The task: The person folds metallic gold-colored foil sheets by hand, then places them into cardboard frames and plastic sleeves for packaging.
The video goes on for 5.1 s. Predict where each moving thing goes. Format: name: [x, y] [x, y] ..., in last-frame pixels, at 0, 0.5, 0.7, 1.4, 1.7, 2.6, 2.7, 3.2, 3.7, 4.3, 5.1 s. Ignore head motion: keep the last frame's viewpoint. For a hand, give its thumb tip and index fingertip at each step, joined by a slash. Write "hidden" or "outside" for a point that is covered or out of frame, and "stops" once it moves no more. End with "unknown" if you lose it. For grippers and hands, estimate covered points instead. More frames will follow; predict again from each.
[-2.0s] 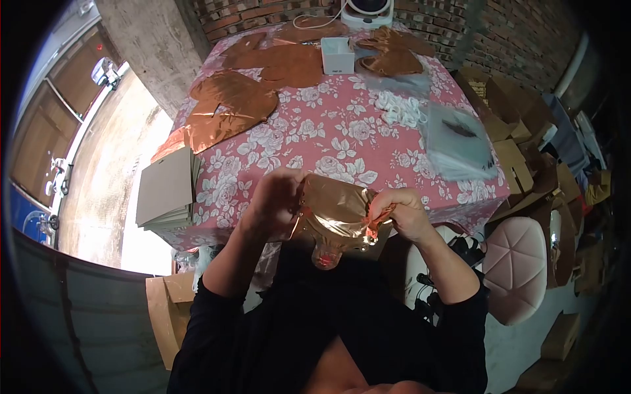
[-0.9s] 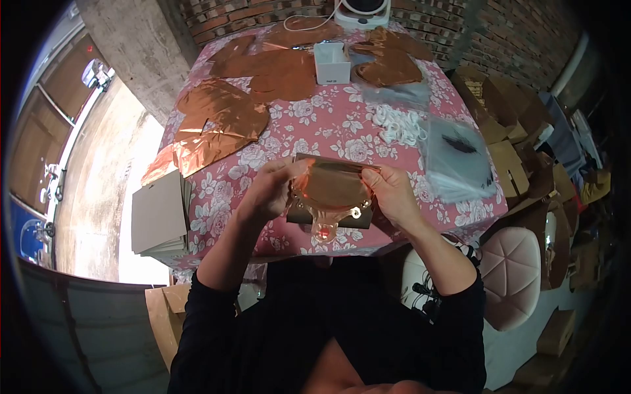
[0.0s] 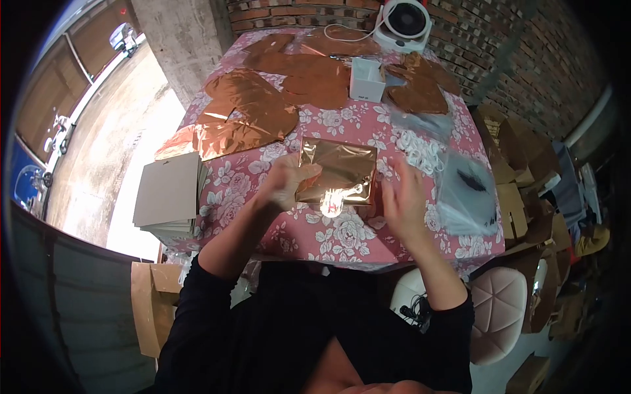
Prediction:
folded gold foil sheet: [337, 172] [345, 175] [348, 180] [342, 189] [333, 190] [424, 218] [423, 219] [423, 221] [426, 221] stops
cardboard backing card: [167, 189] [167, 189] [167, 189] [167, 189] [167, 189] [174, 190] [174, 189] [174, 184] [177, 161] [265, 168] [182, 155]
left hand: [323, 165]/[328, 164] [330, 174]/[337, 163] [332, 181]/[339, 170] [328, 187]/[335, 183] [309, 167]/[324, 173] [164, 161]/[169, 157] [166, 162]/[170, 159] [165, 155]/[166, 153] [160, 129]/[160, 134] [273, 122]/[267, 126] [171, 113]/[167, 118]
right hand: [387, 178]/[395, 160] [352, 202]/[352, 196] [355, 193]/[356, 186] [345, 217]/[342, 197] [343, 216]/[342, 197] [440, 219]/[436, 211] [439, 219]/[435, 212] [439, 221]/[433, 214] stops

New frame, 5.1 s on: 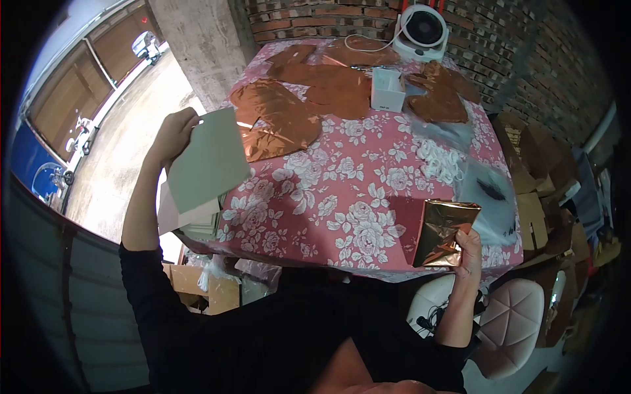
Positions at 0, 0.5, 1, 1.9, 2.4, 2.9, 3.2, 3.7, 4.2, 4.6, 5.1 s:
folded gold foil sheet: [444, 233] [440, 236] [437, 237] [441, 235] [450, 239] [429, 210] [383, 186] [363, 192] stops
cardboard backing card: [208, 161] [359, 188] [355, 195] stops
small white ribbon bundle: hidden hidden hidden hidden [391, 159] [357, 199] hidden hidden hidden hidden hidden
left hand: [198, 120]/[193, 125] [378, 161]/[361, 151] [426, 152]/[419, 151] [456, 148]/[451, 138] [392, 153]/[389, 157] [354, 203]/[354, 198] [320, 180]/[320, 169] [361, 221]/[365, 163] [361, 220]/[358, 171] [362, 221]/[361, 173] [364, 220]/[357, 169]
right hand: [460, 232]/[452, 222] [457, 235]/[450, 227] [456, 236]/[448, 232] [458, 235]/[453, 233] [465, 238]/[458, 228] [446, 202]/[441, 200] [395, 174]/[391, 175] [360, 177]/[352, 175] [383, 156]/[380, 154] [363, 210]/[374, 176] [363, 217]/[371, 179]

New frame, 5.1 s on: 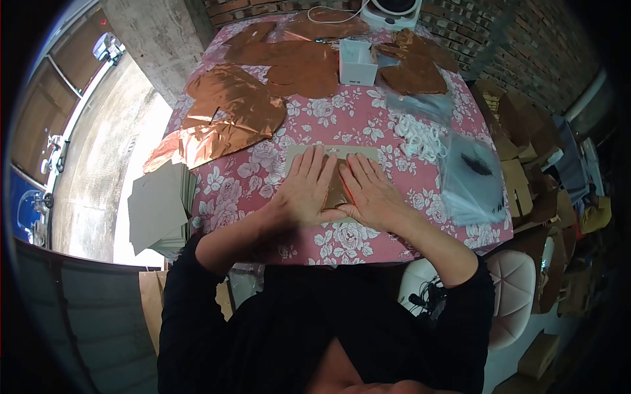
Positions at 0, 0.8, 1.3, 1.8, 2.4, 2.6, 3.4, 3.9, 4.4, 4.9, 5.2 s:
folded gold foil sheet: [336, 185] [337, 192] [339, 197] [325, 185] [313, 184] [311, 183] [315, 183] [311, 183] stops
left hand: [343, 213]/[329, 157] [338, 217]/[349, 161] [337, 219]/[351, 165] [333, 216]/[333, 152] [272, 180]/[279, 173] [280, 179]/[285, 175] [298, 181]/[296, 173] [297, 199]/[294, 199] [297, 195]/[292, 198] [288, 192]/[289, 196] [276, 183]/[278, 176]
right hand: [341, 208]/[346, 165] [344, 205]/[349, 166] [344, 183]/[354, 142] [312, 195]/[328, 147] [309, 208]/[318, 154] [308, 211]/[318, 154] [308, 213]/[310, 163] stops

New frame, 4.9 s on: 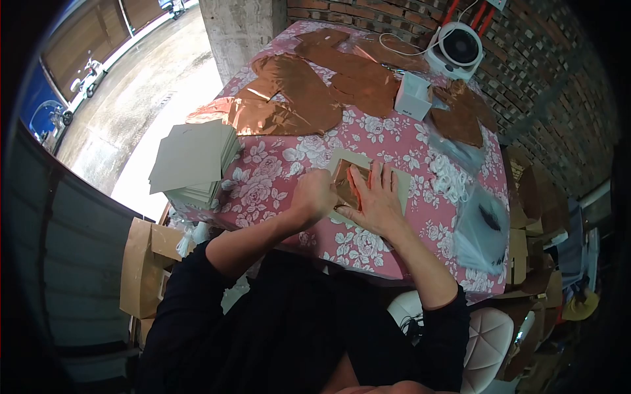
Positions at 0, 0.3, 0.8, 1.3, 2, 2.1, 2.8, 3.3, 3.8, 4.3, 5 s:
folded gold foil sheet: [352, 187] [348, 187] [347, 187] [346, 187] [347, 187] [346, 186] [352, 187] [352, 186] [369, 183] [369, 197] [376, 198]
left hand: [326, 187]/[325, 191] [318, 174]/[321, 170] [326, 172]/[332, 172] [326, 173]/[332, 174] [323, 175]/[329, 171] [326, 173]/[330, 170] [334, 188]/[333, 162] [331, 194]/[333, 174] [369, 195]/[368, 151] [374, 213]/[384, 164] [372, 224]/[390, 184]

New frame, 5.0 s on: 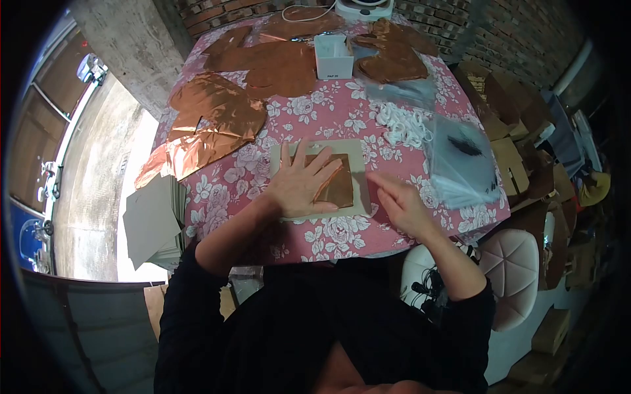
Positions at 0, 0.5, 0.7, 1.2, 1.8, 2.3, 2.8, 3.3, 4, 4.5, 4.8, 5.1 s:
folded gold foil sheet: [328, 181] [330, 182] [330, 185] [350, 231] [352, 236] [366, 253] [370, 254] [513, 244] [527, 243] [525, 231] [502, 216] [476, 203]
cardboard backing card: [320, 179] [320, 178] [320, 179] [336, 222] [342, 229] [353, 245] [356, 246] [513, 237] [525, 239] [522, 223] [499, 207] [473, 194]
clear plastic sleeve: hidden hidden hidden hidden hidden hidden hidden [478, 171] [470, 162] [464, 100] [287, 165] [209, 158]
left hand: [335, 209]/[337, 160] [334, 209]/[337, 162] [333, 210]/[338, 165] [354, 256]/[356, 208] [360, 267]/[360, 215] [372, 264]/[374, 229] [377, 267]/[370, 225] [444, 160]/[441, 153] [467, 163]/[473, 156] [455, 108]/[469, 92] [310, 144]/[309, 122] [226, 143]/[208, 140]
right hand: [381, 193]/[371, 175] [364, 282]/[350, 273] [359, 290]/[347, 282] [376, 262]/[349, 269] [376, 254]/[353, 260] [373, 275]/[356, 264] [365, 274]/[363, 259] [510, 267]/[506, 255] [522, 264]/[522, 254] [520, 254]/[518, 243] [499, 243]/[497, 233] [479, 233]/[474, 220]

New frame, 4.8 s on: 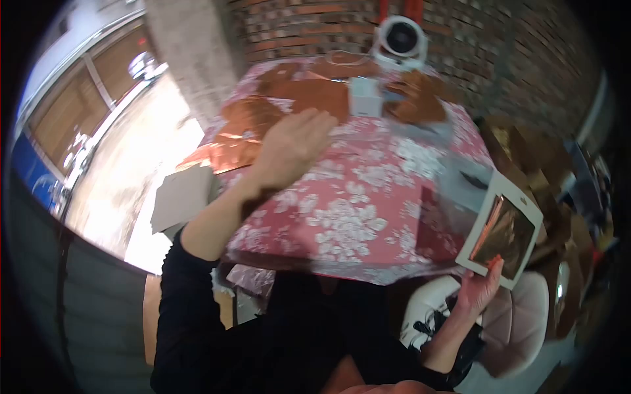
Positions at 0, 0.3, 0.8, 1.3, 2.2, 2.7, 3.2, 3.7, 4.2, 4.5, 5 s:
folded gold foil sheet: [504, 236] [476, 221] [460, 210] [442, 211] [441, 222] [422, 236] [413, 240] stops
cardboard backing card: [502, 230] [473, 217] [456, 205] [441, 206] [439, 220] [420, 233] [412, 238] stops
clear plastic sleeve: [311, 138] [255, 137] [312, 211] [309, 216] [312, 207] [314, 206] [313, 207] [316, 208] stops
left hand: [331, 142]/[332, 124] [268, 138]/[255, 133] [328, 226]/[319, 208] [337, 230]/[328, 207] [337, 227]/[327, 210] [333, 227]/[325, 216] [336, 222]/[324, 218] [333, 223]/[325, 220] [340, 230]/[327, 222] [334, 233]/[321, 217] [333, 236]/[322, 220]
right hand: [501, 265]/[499, 254] [480, 251]/[474, 238] [467, 235]/[456, 222] [455, 231]/[444, 224] [453, 234]/[456, 223] [435, 250]/[439, 233] [426, 253]/[431, 235] [424, 256]/[427, 239] [425, 256]/[425, 241] [428, 253]/[430, 241] [429, 252]/[429, 241]

